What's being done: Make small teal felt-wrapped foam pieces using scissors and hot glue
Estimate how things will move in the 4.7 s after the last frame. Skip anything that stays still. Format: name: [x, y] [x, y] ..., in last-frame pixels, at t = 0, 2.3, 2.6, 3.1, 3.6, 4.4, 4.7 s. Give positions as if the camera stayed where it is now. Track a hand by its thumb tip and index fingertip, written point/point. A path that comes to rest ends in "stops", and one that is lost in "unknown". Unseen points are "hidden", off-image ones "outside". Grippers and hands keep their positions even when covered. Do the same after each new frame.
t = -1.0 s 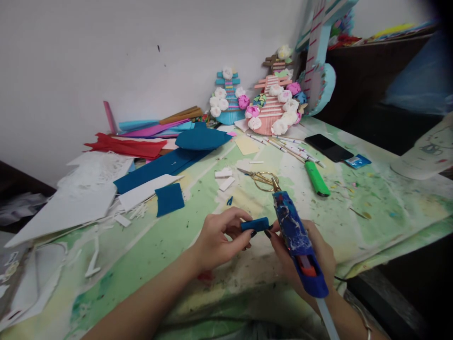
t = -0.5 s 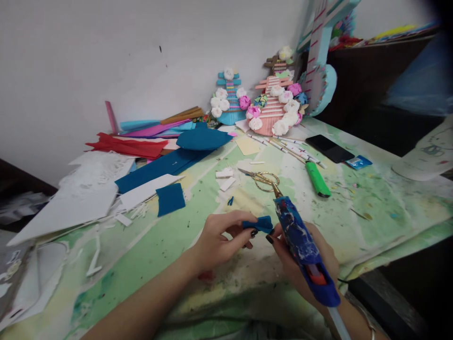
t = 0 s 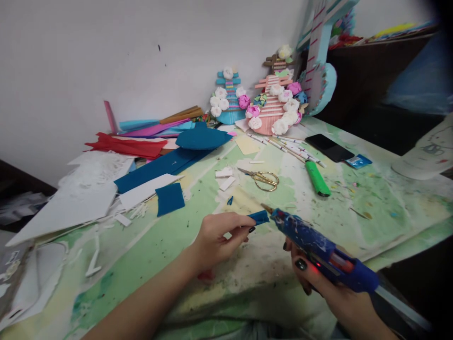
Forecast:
blue hot glue gun: [320, 251] [320, 260] [322, 261] [363, 204] [364, 202] [368, 196] [368, 196]
small teal felt-wrapped foam piece: [258, 218] [257, 217] [255, 218] [250, 213] [244, 211] [250, 218] [252, 219]
left hand: [247, 228]/[255, 228] [249, 231]/[251, 224] [248, 228]/[251, 220] [246, 219]/[249, 214] [242, 214]/[241, 215] [250, 224]/[252, 231] [250, 224]/[256, 230]
right hand: [290, 256]/[291, 255] [295, 262]/[297, 275] [297, 260]/[300, 270] [343, 215]/[362, 221] unknown

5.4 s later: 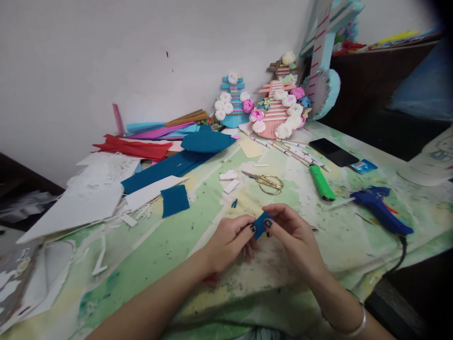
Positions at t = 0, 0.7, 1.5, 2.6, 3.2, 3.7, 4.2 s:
small teal felt-wrapped foam piece: [260, 225] [229, 192] [234, 205] stops
left hand: [257, 226]/[263, 234] [230, 196]/[233, 194] [237, 208]/[236, 208] [231, 207]/[232, 207] stops
right hand: [268, 218]/[266, 212] [241, 177]/[243, 183] [238, 203]/[234, 205] [239, 203]/[238, 205] [241, 202]/[238, 205] stops

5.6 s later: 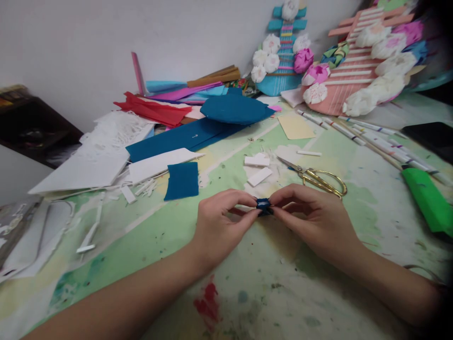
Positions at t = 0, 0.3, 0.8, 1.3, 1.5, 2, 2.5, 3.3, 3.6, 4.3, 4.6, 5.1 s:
left hand: [258, 208]/[261, 208] [260, 210]/[261, 210] [260, 209]/[263, 209] [260, 209]/[265, 210] [263, 210]/[268, 208] [264, 207]/[266, 208] [268, 209]/[263, 203] [267, 212]/[267, 210] [269, 210]/[266, 210] [259, 205]/[265, 212] [264, 209]/[269, 198] [263, 210]/[277, 210]
right hand: [272, 207]/[270, 208] [271, 208]/[270, 209] [269, 207]/[269, 208] [270, 209]/[269, 211] [271, 208]/[270, 209] [270, 206]/[270, 209] [271, 206]/[276, 199] [273, 210]/[273, 212] [273, 208]/[274, 210] [283, 203]/[274, 211] [282, 209]/[270, 216] [298, 185]/[287, 188]

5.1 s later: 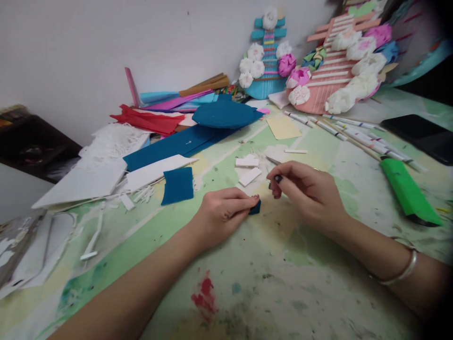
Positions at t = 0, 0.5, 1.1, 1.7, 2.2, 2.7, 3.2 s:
left hand: [250, 206]/[262, 205] [251, 210]/[264, 211] [249, 209]/[253, 216] [250, 209]/[259, 211] [254, 203]/[250, 201] [256, 205]/[253, 204] [256, 206]/[254, 204]
right hand: [279, 181]/[270, 185] [261, 195]/[258, 197] [260, 207]/[261, 211] [267, 202]/[263, 217] [262, 196]/[254, 200] [262, 202]/[259, 210] [276, 200]/[271, 207]

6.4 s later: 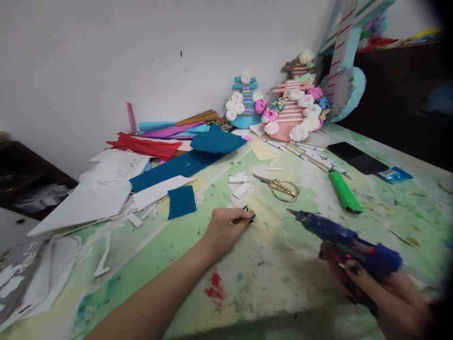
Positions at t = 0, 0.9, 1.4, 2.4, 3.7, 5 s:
blue hot glue gun: [348, 246] [296, 232] [296, 233] [306, 234] [383, 210] [383, 210]
left hand: [251, 218]/[256, 218] [247, 218]/[250, 213] [248, 218]/[251, 215] [248, 217]/[252, 209] [250, 218]/[253, 212] [248, 213]/[250, 210]
right hand: [339, 262]/[327, 258] [280, 243]/[275, 232] [278, 241]/[273, 230] [286, 243]/[281, 242] unknown

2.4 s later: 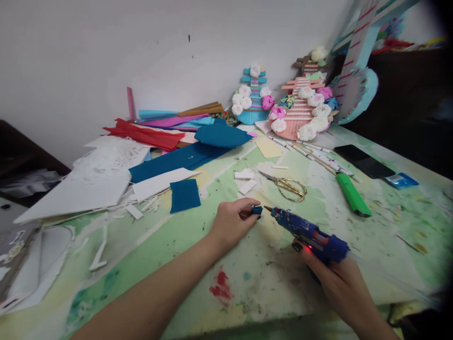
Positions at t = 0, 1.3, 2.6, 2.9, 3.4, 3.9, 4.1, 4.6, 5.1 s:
blue hot glue gun: [310, 234] [392, 215] stops

